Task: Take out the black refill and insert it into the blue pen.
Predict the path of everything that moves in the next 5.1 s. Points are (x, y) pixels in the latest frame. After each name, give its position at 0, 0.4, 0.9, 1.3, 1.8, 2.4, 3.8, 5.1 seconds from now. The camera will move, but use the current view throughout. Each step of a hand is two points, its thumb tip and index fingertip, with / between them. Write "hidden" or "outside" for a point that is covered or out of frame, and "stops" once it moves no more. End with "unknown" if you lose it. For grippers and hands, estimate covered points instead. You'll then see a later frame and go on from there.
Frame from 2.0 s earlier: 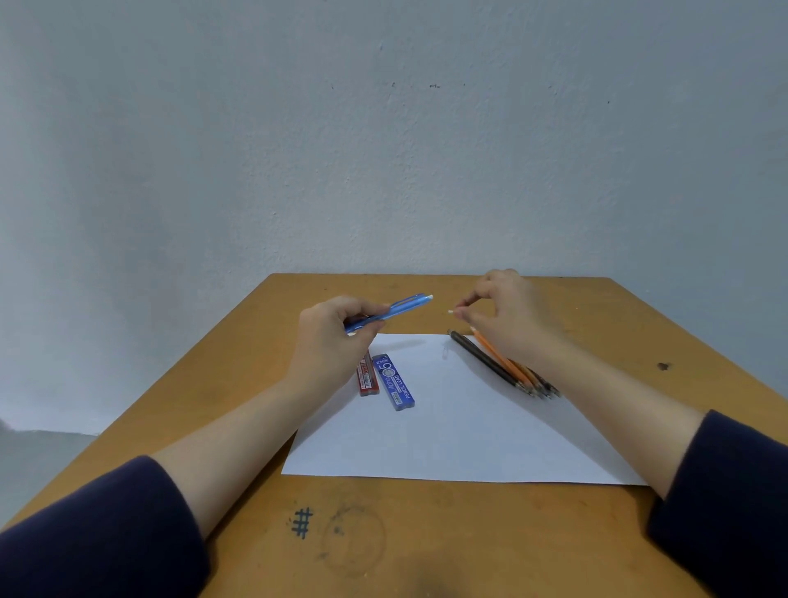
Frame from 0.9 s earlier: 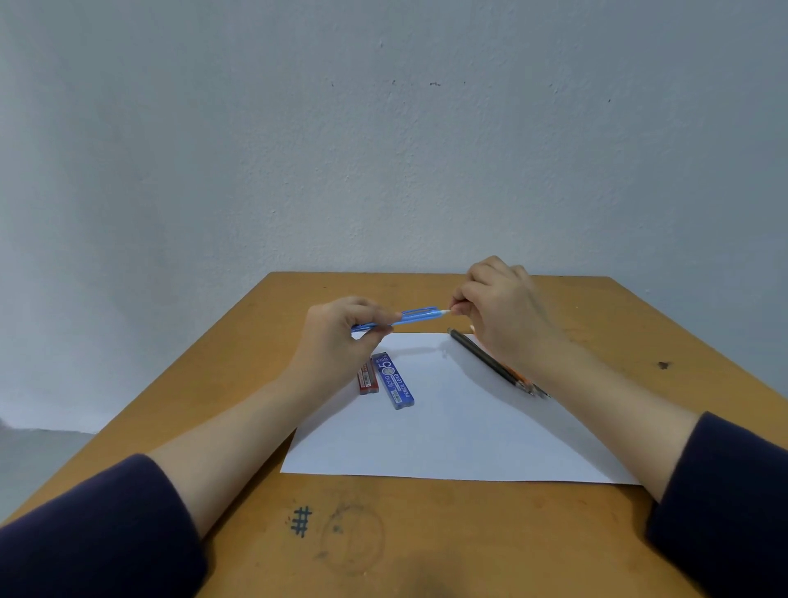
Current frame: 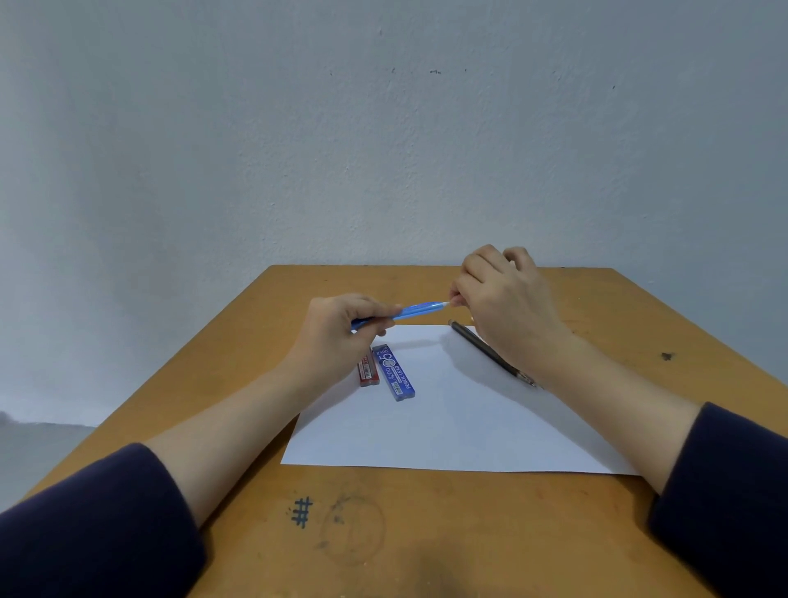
blue mechanical pencil: (394, 314) (397, 319) (397, 323) (397, 325) (396, 319) (394, 319) (393, 320) (384, 301)
small white pencil eraser: (447, 303) (447, 300) hidden hidden hidden (446, 304) hidden (438, 357)
left hand: (378, 321)/(397, 302) (381, 321)/(400, 310) (383, 321)/(399, 314) (383, 325)/(397, 313) (380, 319)/(395, 306) (381, 317)/(398, 309) (374, 320)/(393, 306) (373, 301)/(386, 285)
right hand: (464, 283)/(465, 292) (461, 271)/(465, 288) (459, 276)/(461, 292) (464, 289)/(465, 302) (467, 292)/(461, 305) (470, 279)/(461, 294) (453, 297)/(459, 310) (453, 316)/(449, 309)

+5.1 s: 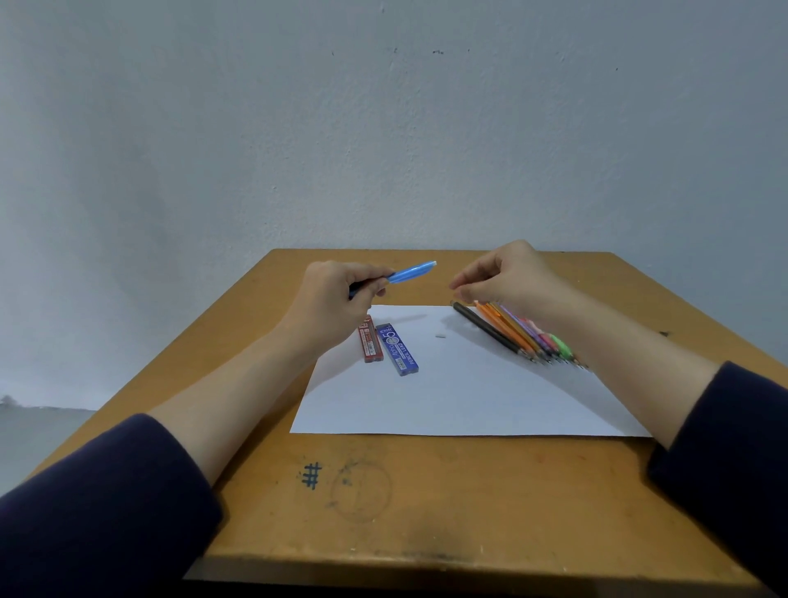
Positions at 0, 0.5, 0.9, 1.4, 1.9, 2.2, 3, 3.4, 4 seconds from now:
blue mechanical pencil: (388, 280) (390, 284) (391, 291) (398, 291) stops
small white pencil eraser: (441, 334) (442, 312) (444, 294) (445, 271) (446, 272) (445, 276) (447, 274) (445, 279) (444, 271)
left hand: (377, 280)/(389, 264) (380, 285)/(392, 270) (384, 292)/(394, 284) (395, 290)/(398, 286) (395, 290)/(402, 284) (395, 291)/(400, 285) stops
right hand: (456, 295)/(452, 287) (439, 330)/(436, 331) (454, 300)/(451, 302) (454, 273)/(445, 265) (451, 275)/(442, 265) (452, 277)/(443, 266) (453, 277)/(444, 260) (450, 282)/(443, 261) (447, 312)/(445, 307)

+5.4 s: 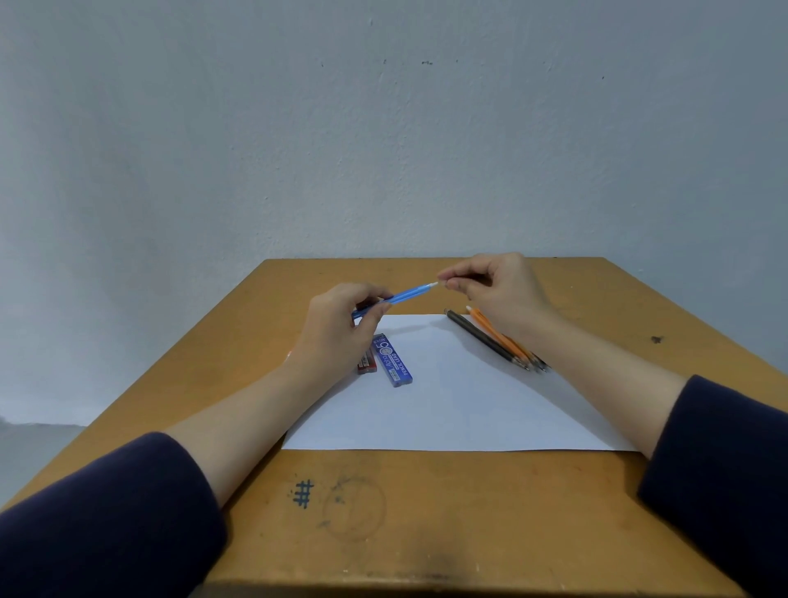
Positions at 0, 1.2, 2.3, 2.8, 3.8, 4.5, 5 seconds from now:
blue mechanical pencil: (389, 301) (408, 300) (482, 306) (482, 305) (476, 302) (457, 306) (458, 325)
clear pencil cap: (438, 282) (445, 266) hidden hidden hidden (432, 256) (433, 309)
left hand: (380, 302)/(389, 293) (404, 303)/(413, 293) (417, 289)/(485, 377) (414, 288)/(481, 374) (449, 328)/(469, 360) (379, 299)/(387, 297) (335, 303)/(315, 304)
right hand: (450, 280)/(437, 274) (437, 265)/(428, 267) (507, 261)/(519, 276) (507, 257)/(519, 274) (502, 240)/(493, 260) (437, 290)/(434, 280) (447, 330)/(442, 310)

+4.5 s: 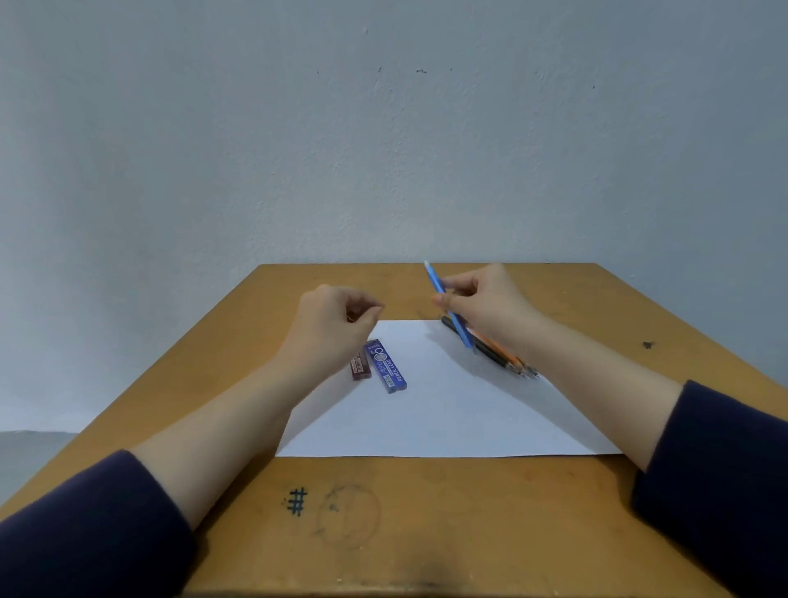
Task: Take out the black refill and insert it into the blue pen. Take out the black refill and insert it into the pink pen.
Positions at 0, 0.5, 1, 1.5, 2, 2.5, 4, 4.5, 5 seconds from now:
blue mechanical pencil: (451, 312) (452, 331) (472, 342) stops
clear pencil cap: (426, 263) (428, 315) (443, 314) stops
pink mechanical pencil: (308, 340) (308, 340) (317, 325) (349, 305) (375, 308) (370, 304) (363, 306) (376, 313) (363, 308)
clear pencil cap: (334, 311) (334, 311) (330, 310) (389, 288) (423, 298) (429, 287) hidden hidden (432, 341)
small white pencil eraser: hidden hidden hidden hidden hidden (422, 291) (409, 292) (428, 300) (439, 349)
left hand: (374, 305)/(382, 303) (330, 308)/(309, 309) (320, 323)/(310, 324) (352, 303)/(356, 293) (377, 312)/(387, 299) (373, 307)/(382, 293) (367, 305)/(375, 291) (378, 314)/(386, 301) (368, 310)/(376, 294)
right hand: (431, 296)/(429, 286) (441, 336)/(437, 315) (453, 332)/(453, 321) (431, 297)/(424, 273) (430, 297)/(421, 289) (444, 287)/(430, 282) (430, 313)/(416, 301) (436, 294)/(429, 295) (445, 339)/(441, 342)

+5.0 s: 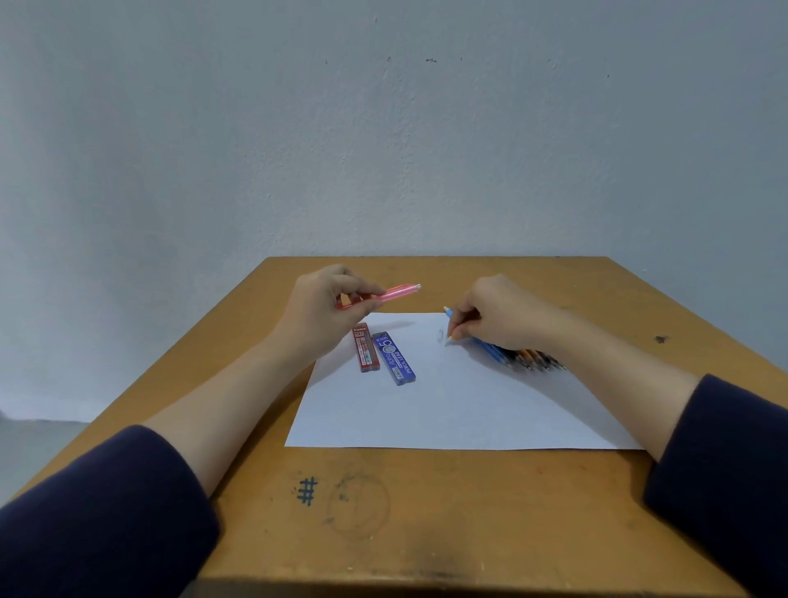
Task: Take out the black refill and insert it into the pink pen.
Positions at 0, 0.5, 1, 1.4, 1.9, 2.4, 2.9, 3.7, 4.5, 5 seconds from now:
pink mechanical pencil: (373, 300) (379, 299) (402, 295) (435, 317) (469, 370) (472, 379) stops
blue lead refill case: (394, 358) (394, 358) (394, 358) (394, 358) (394, 358) (394, 358) (394, 357) (413, 298) (424, 309) (433, 291)
left hand: (377, 302)/(385, 286) (384, 303)/(391, 288) (407, 298)/(407, 287) (408, 299)/(412, 295) (427, 378)/(395, 311) (426, 384)/(393, 310) (417, 384)/(385, 338) (433, 341)/(409, 246) (398, 284)/(407, 268) (385, 273)/(403, 275)
right hand: (454, 332)/(450, 335) (446, 316)/(441, 313) (435, 273)/(433, 268) (451, 267)/(449, 266) (461, 329)/(454, 327) (457, 334)/(450, 332) (447, 301)/(435, 305) (414, 279)/(390, 287) (406, 308)/(401, 279) (420, 297)/(411, 271)

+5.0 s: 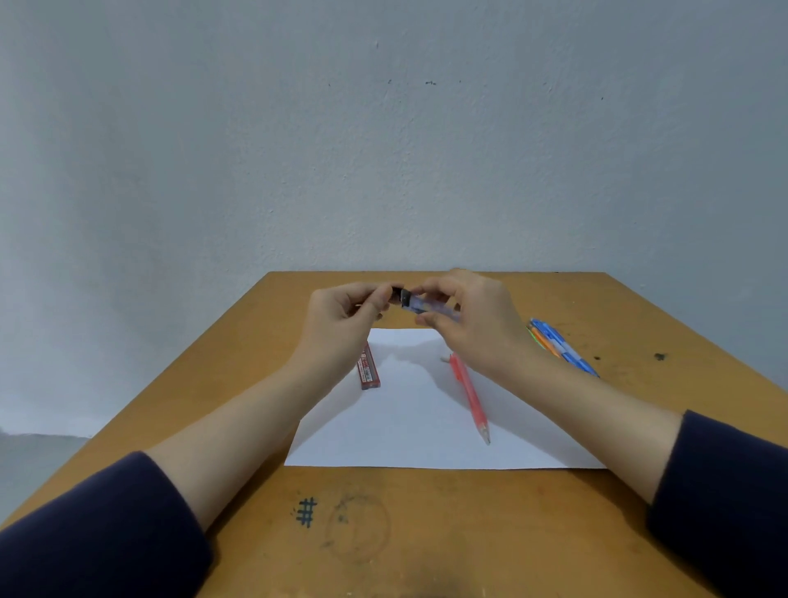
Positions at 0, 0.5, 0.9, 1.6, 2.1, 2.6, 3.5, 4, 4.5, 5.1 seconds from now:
blue lead refill case: (433, 308) (437, 296) (436, 294) (439, 293) (437, 295) (436, 304) (448, 293) (444, 300) (405, 348) (391, 386)
thin black lead refill: hidden hidden hidden hidden (408, 313) (401, 300) (380, 290) stops
left hand: (386, 290)/(404, 292) (374, 300)/(420, 331) (374, 301)/(422, 330) (382, 307)/(424, 332) (408, 320)/(416, 321) (395, 301)/(398, 300) (366, 277)/(363, 275) (370, 280)/(368, 276) (361, 278)/(359, 272) (362, 278)/(362, 272)
right hand: (420, 314)/(411, 288) (447, 300)/(422, 276) (445, 299)/(416, 268) (448, 300)/(419, 282) (441, 299)/(419, 280) (427, 310)/(414, 277) (444, 297)/(421, 252) (433, 295)/(431, 251) (401, 332)/(389, 306) (376, 382)/(378, 347)

